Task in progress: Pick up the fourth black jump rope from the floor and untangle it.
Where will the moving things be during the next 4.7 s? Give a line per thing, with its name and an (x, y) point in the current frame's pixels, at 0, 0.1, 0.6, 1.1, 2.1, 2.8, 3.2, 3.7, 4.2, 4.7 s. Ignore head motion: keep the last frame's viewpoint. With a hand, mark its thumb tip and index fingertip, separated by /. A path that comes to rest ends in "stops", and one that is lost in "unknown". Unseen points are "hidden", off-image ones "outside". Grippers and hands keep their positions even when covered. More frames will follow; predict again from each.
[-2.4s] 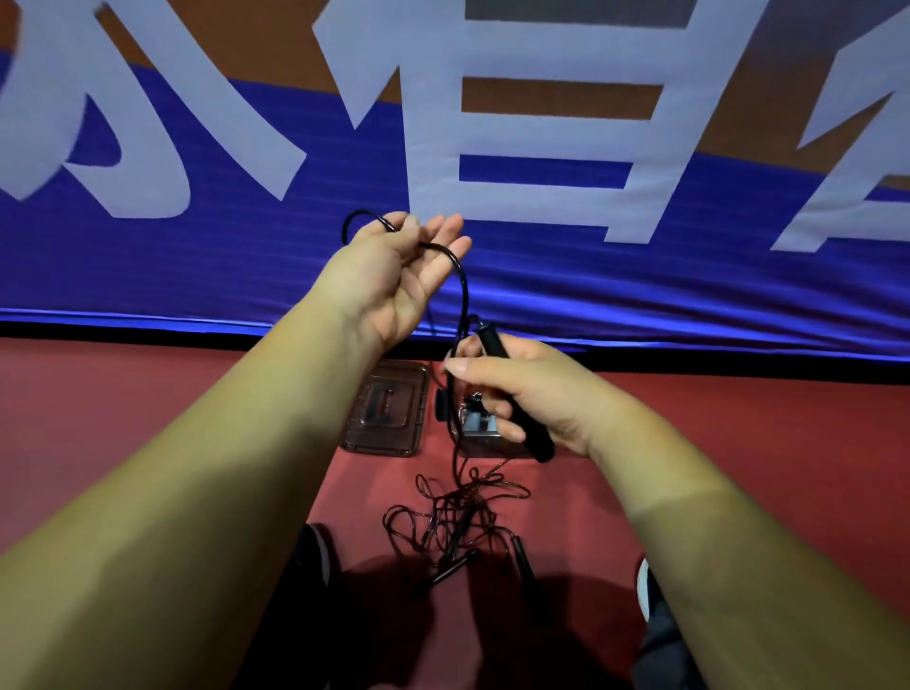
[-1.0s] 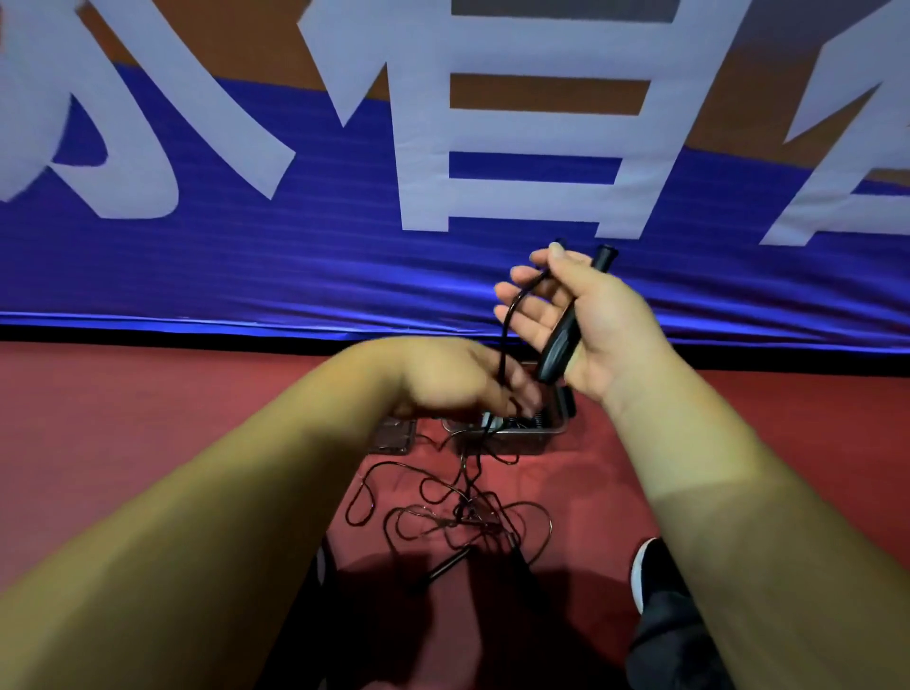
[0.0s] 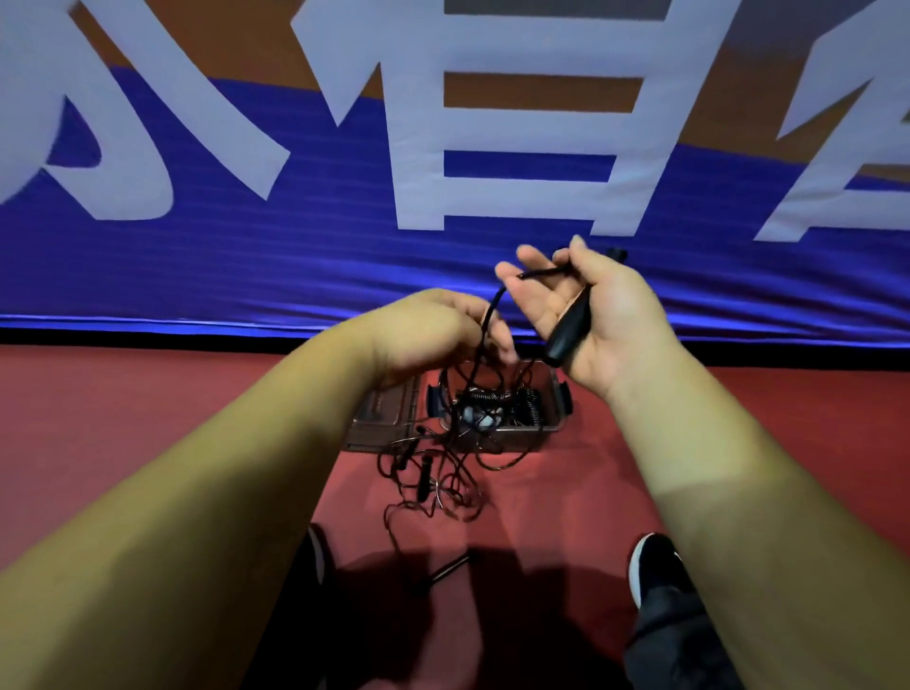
black jump rope: (557, 339) (560, 335) (553, 374) (526, 367) (505, 344) (500, 357) (510, 360) (512, 371) (513, 400) (523, 410)
black jump rope: (427, 498) (432, 499) (465, 517) (436, 508) (450, 506) (450, 551) stops
left hand: (471, 357)/(506, 352) (493, 380)/(514, 377) (484, 246)/(504, 251) (442, 244)/(460, 252) (467, 343)/(466, 366) (453, 406)/(458, 412) (418, 461)/(411, 459) (512, 385)/(500, 391) (505, 339)/(486, 359) (478, 330)/(486, 326)
right hand: (570, 240)/(554, 262) (576, 241)/(560, 261) (509, 351)/(487, 347) (484, 328)/(469, 339) (516, 292)/(504, 311) (537, 267)/(521, 284) (545, 271)/(527, 284) (552, 278)/(527, 295) (496, 319)/(485, 367) (453, 394)/(470, 392)

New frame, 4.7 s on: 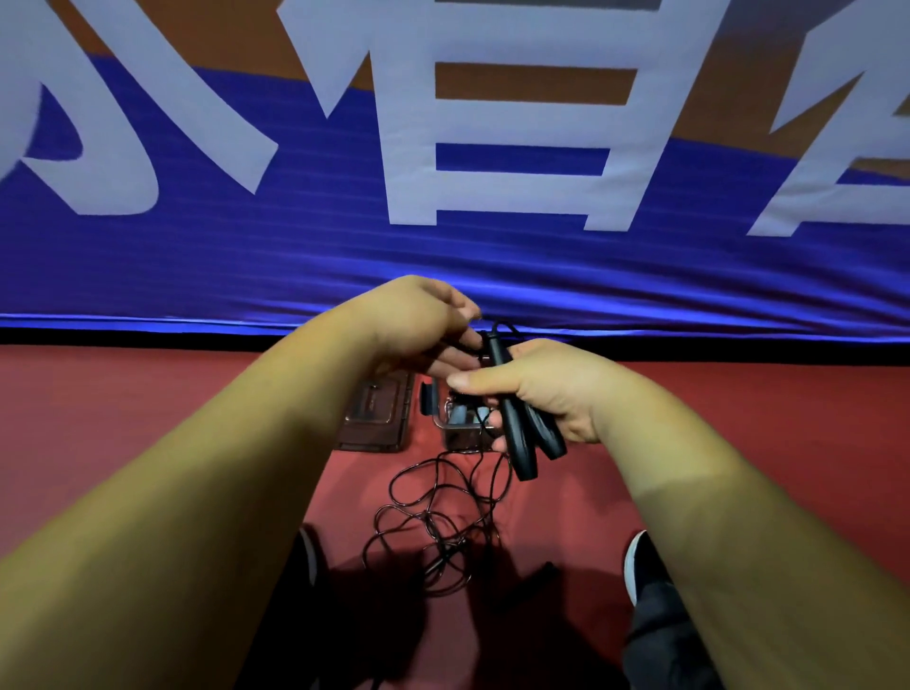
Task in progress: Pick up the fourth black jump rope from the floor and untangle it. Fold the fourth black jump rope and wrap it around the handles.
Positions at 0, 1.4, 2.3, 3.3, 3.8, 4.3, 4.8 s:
black jump rope: (518, 405) (537, 296) (653, 227) (569, 270) (551, 256) (547, 255) (542, 250)
left hand: (471, 324)/(480, 320) (498, 262)/(507, 270) (511, 211)/(503, 247) (552, 235)/(525, 250) (522, 180)/(507, 217) (517, 175)/(521, 217) (498, 198)/(521, 215)
right hand: (446, 390)/(463, 387) (522, 316)/(534, 307) (604, 256)/(601, 262) (556, 309)/(562, 318) (541, 302)/(549, 301) (535, 291)/(532, 281) (542, 280)/(549, 294)

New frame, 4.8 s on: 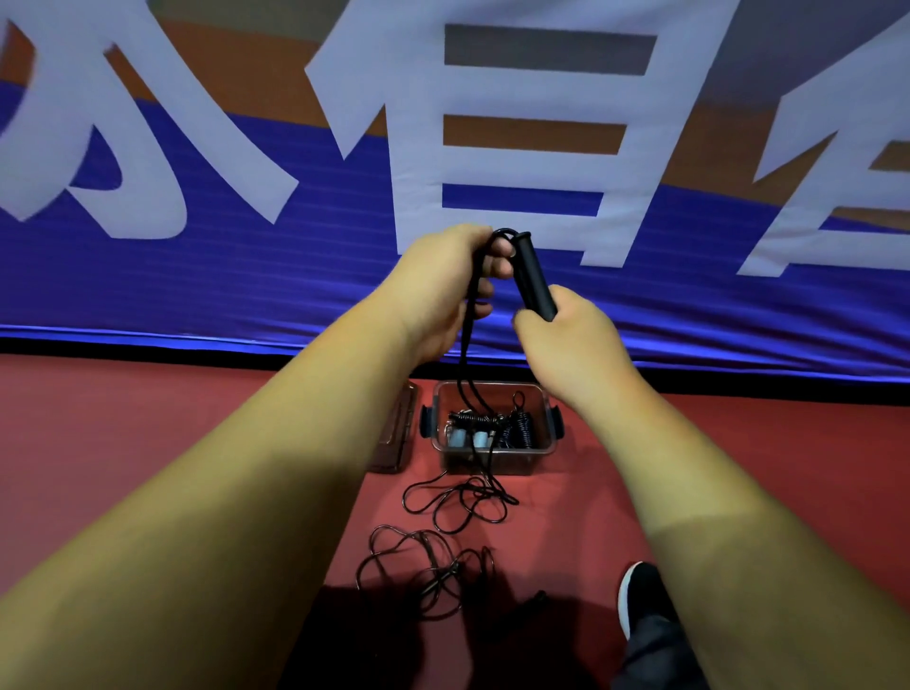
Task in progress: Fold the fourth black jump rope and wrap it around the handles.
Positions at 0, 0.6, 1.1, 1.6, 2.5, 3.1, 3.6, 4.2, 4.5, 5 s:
black jump rope: (529, 287) (527, 299) (520, 298) (578, 298) (524, 338) (518, 409) (526, 376) (535, 362) (525, 333) (523, 330)
left hand: (490, 241)/(510, 256) (519, 263)/(527, 251) (514, 250)/(504, 252) (536, 380)/(554, 408) (468, 243)/(509, 319) (511, 385)/(544, 375) (518, 400)/(512, 416) (549, 366)/(546, 384) (537, 309)/(522, 364) (531, 311)/(525, 328)
right hand: (529, 314)/(536, 327) (470, 322)/(499, 312) (490, 321)/(487, 319) (549, 275)/(545, 274) (503, 380)/(498, 363) (528, 464)/(523, 467) (536, 404)/(534, 412) (523, 390)/(539, 405) (512, 362)/(523, 361) (496, 363)/(498, 354)

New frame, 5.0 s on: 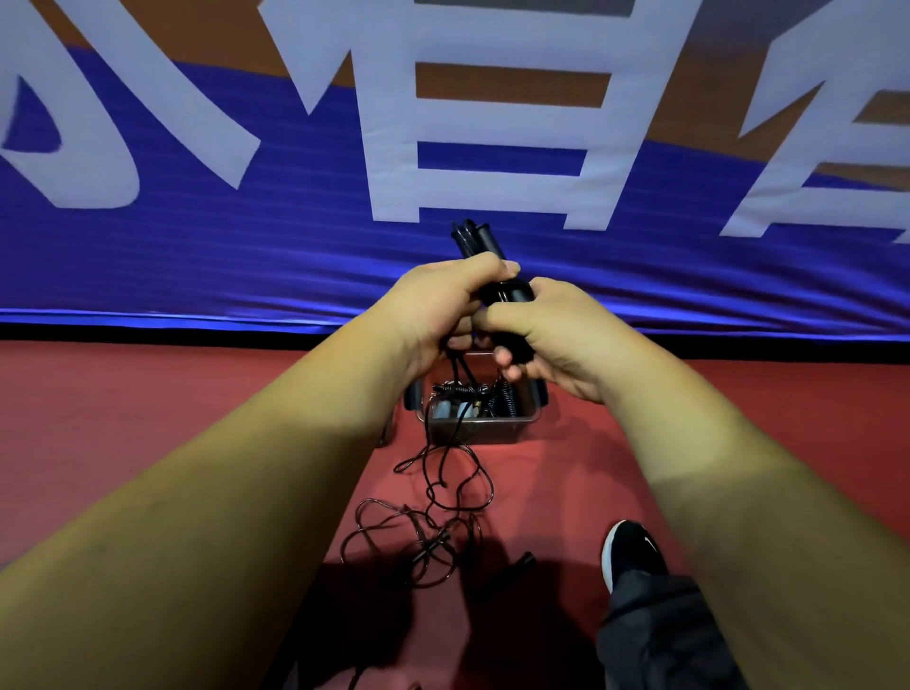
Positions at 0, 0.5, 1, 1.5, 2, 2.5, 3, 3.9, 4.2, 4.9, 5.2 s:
black jump rope: (505, 293) (515, 295) (508, 325) (484, 306) (474, 341) (476, 415) (507, 379) (545, 302) (551, 281) (545, 264) (538, 274)
left hand: (513, 272)/(508, 290) (525, 263)/(499, 298) (489, 352)/(501, 364) (460, 370)/(458, 389) (449, 367)/(458, 365) (480, 364)/(503, 355) (477, 384)/(495, 365) (498, 386)/(506, 377) (442, 316)/(451, 306) (499, 243)/(476, 270) (496, 309)/(464, 316)
right hand: (478, 328)/(480, 320) (507, 334)/(503, 331) (502, 355)/(500, 368) (462, 347)/(475, 335) (474, 374)/(493, 388) (495, 450)/(509, 444) (522, 403)/(536, 421) (540, 328)/(537, 324) (545, 313)/(548, 303) (529, 294)/(529, 290) (522, 302)/(521, 298)

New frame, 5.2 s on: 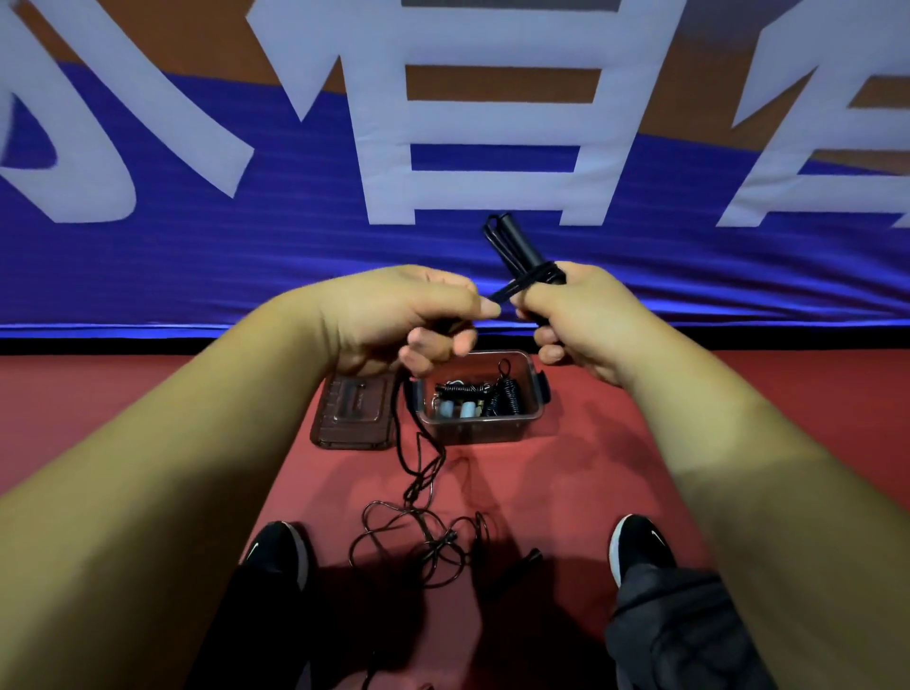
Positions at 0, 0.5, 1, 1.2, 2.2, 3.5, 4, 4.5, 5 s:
black jump rope: (533, 273) (505, 293) (489, 291) (492, 288) (526, 268) (477, 284) (458, 333) (476, 424) (497, 345)
left hand: (493, 311)/(461, 318) (471, 352)/(474, 375) (470, 370)/(443, 371) (473, 323)/(452, 336) (422, 413)/(451, 402) (403, 393)/(420, 385) (421, 356)/(456, 326) (447, 387)/(461, 378) (466, 374)/(462, 346)
right hand: (519, 301)/(518, 297) (484, 308)/(482, 316) (485, 300)/(479, 309) (487, 301)/(483, 314) (517, 261)/(491, 276) (469, 306)/(468, 305) (461, 368)/(462, 362) (499, 449)/(504, 448) (486, 358)/(495, 361)

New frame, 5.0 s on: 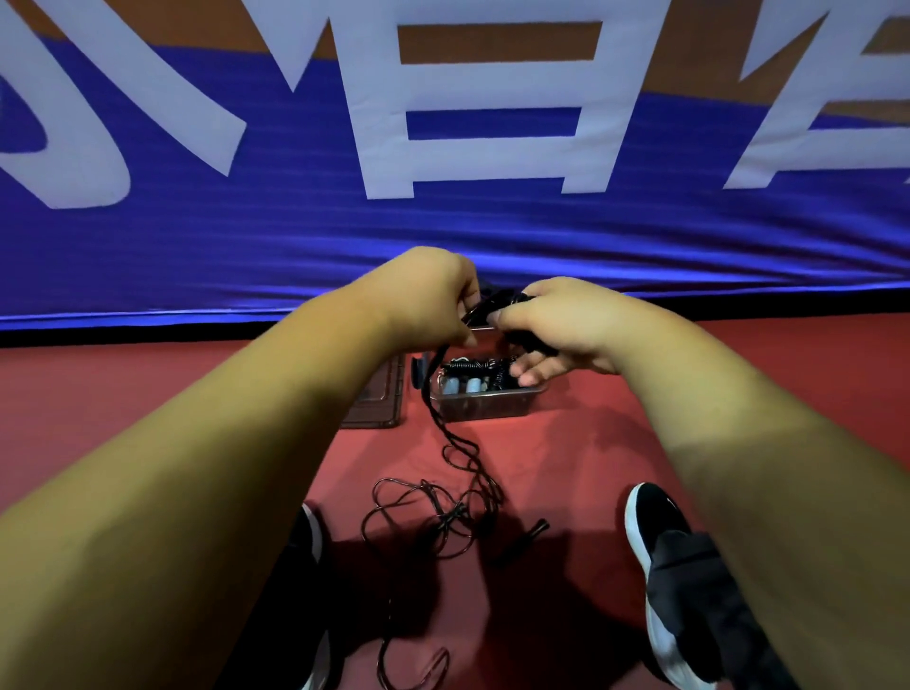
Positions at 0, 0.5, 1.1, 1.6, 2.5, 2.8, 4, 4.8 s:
black jump rope: (500, 310) (511, 278) (522, 271) (519, 280) (488, 303) (494, 304) (496, 313) (506, 313)
left hand: (470, 340)/(465, 312) (479, 294)/(486, 288) (490, 329)/(477, 304) (483, 339)/(479, 334) (484, 326)/(463, 340) (478, 317)/(464, 327) (484, 275)/(485, 281) (480, 296)/(466, 305)
right hand: (490, 324)/(499, 328) (500, 276)/(499, 288) (513, 244)/(506, 273) (508, 255)/(505, 288) (476, 278)/(509, 293) (470, 294)/(507, 302) (480, 314)/(484, 321) (500, 299)/(479, 310)

